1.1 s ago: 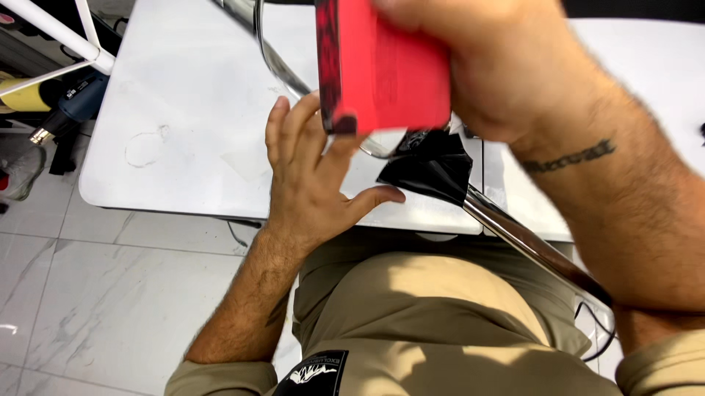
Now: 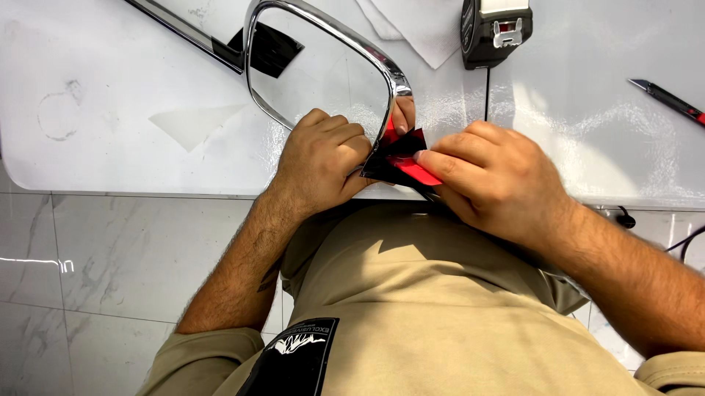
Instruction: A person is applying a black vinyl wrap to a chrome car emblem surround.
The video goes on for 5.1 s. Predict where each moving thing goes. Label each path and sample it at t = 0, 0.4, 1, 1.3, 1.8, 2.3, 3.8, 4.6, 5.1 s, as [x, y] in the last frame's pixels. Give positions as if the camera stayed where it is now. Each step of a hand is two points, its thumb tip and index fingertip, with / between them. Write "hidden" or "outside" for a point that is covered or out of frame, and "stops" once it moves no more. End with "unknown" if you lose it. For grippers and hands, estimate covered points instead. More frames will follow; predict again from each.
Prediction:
red squeegee card: [419, 171] [407, 163] [417, 144] [470, 121] [482, 122] [464, 111] [481, 116] [407, 161] [416, 140]
chrome emblem surround: [397, 88] [404, 74] [405, 74] [401, 75] [400, 74] [401, 76] [406, 70] [406, 68] [405, 63]
left hand: [386, 175]/[354, 158] [407, 184]/[353, 156] stops
right hand: [439, 163]/[422, 158] [415, 161]/[406, 148] [414, 143]/[419, 139] [458, 134]/[457, 121] [475, 135]/[470, 90] [443, 115]/[445, 96] [448, 121]/[460, 123] [412, 159]/[421, 158] [409, 135]/[439, 148]

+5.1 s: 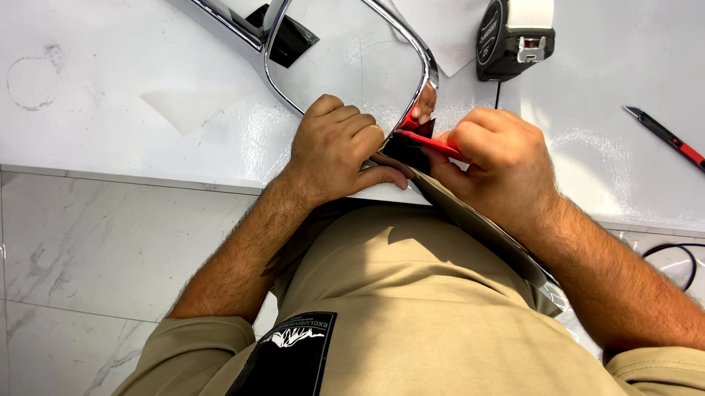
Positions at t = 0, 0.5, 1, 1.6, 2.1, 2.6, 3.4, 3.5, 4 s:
red squeegee card: [433, 145] [473, 137] [444, 167] [424, 156] [401, 188] [411, 166] [553, 126] stops
chrome emblem surround: [427, 68] [424, 69] [420, 71] [412, 82] [406, 85] [409, 78] [400, 90] stops
left hand: [416, 188]/[362, 152] [414, 192]/[359, 155] [413, 191]/[360, 155] [411, 187]/[355, 159] [379, 153]/[353, 159] [407, 186]/[355, 160] [365, 158]/[359, 159] [373, 161]/[360, 159] [375, 171]/[359, 159]
right hand: [426, 140]/[455, 156] [457, 142]/[476, 134] [447, 167]/[450, 158] [412, 158]/[416, 152] [414, 181]/[406, 175] [416, 167]/[417, 162] [547, 138]/[556, 109] [544, 131]/[559, 97] [397, 172]/[407, 166]

